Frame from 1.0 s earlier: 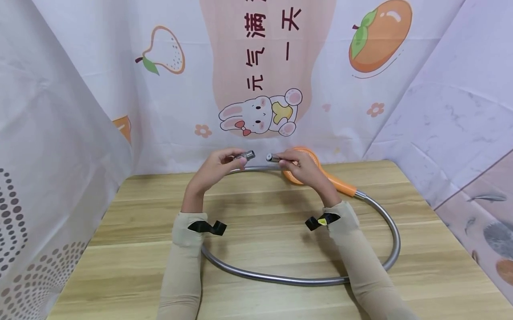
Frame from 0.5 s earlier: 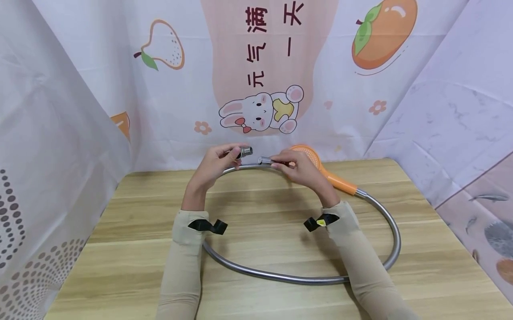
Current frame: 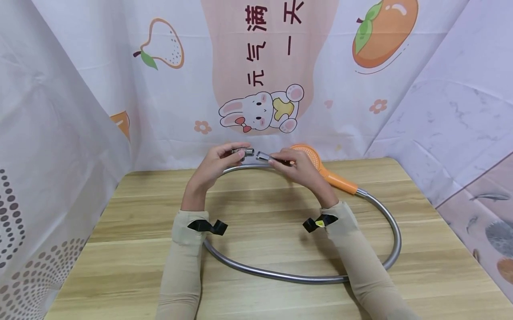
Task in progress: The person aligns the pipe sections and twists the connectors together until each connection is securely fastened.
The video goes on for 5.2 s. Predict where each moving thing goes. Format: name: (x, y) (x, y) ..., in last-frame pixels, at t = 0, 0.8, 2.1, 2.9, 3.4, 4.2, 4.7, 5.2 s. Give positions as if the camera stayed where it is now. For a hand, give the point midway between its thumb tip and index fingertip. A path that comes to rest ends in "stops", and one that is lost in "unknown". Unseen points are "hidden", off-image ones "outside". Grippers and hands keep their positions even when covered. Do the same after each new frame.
short silver metal connector sleeve: (244, 152) (243, 154) (244, 156) (244, 158) (243, 160) stops
slim chrome pipe fitting: (267, 157) (265, 157) (265, 160) (264, 163) stops
left hand: (244, 149) (244, 155) (243, 158) (243, 159) (242, 161) (243, 162) stops
right hand: (267, 161) (264, 159) (264, 164) (261, 165) (260, 168) stops

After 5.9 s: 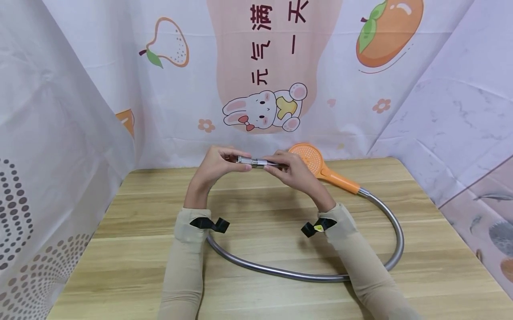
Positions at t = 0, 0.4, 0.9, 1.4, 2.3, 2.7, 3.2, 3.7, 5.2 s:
left hand: (248, 162) (249, 152) (247, 153) (247, 153) stops

